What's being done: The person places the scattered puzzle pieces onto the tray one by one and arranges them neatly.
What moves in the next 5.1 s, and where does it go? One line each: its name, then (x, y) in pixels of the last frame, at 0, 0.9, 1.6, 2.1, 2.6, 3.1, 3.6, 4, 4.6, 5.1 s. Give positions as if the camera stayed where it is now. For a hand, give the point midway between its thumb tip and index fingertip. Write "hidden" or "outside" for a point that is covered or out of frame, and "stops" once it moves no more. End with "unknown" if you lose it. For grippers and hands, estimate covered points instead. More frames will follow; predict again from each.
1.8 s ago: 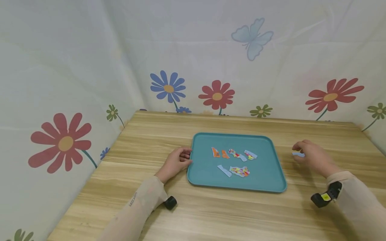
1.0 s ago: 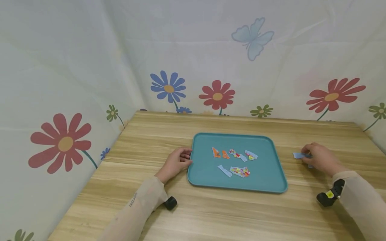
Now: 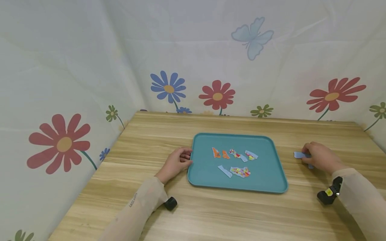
long light blue puzzle piece: (301, 155) (301, 151) (292, 151) (280, 156) (268, 162) (261, 167) (256, 170) stops
right hand: (296, 156) (295, 153) (286, 153) (274, 158) (264, 163) (258, 167) (254, 170) (253, 171) (254, 167) (261, 161)

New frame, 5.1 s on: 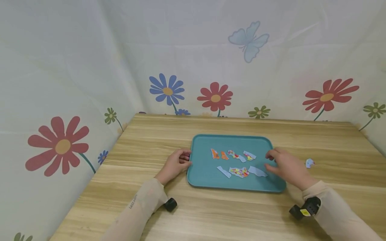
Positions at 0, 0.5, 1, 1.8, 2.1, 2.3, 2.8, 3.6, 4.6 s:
right hand: (260, 161) (267, 158) (278, 157) (290, 162) (294, 161) (297, 162) (304, 162) stops

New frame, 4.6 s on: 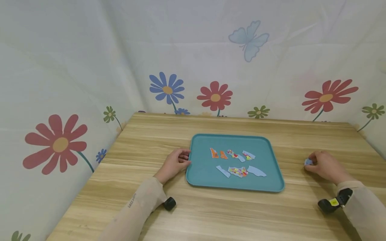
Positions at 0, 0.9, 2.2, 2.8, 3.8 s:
small light blue puzzle piece with a red mark: (308, 162) (308, 159) (279, 155) (266, 160) hidden
right hand: (302, 163) (299, 158) (271, 155) (260, 159) unknown

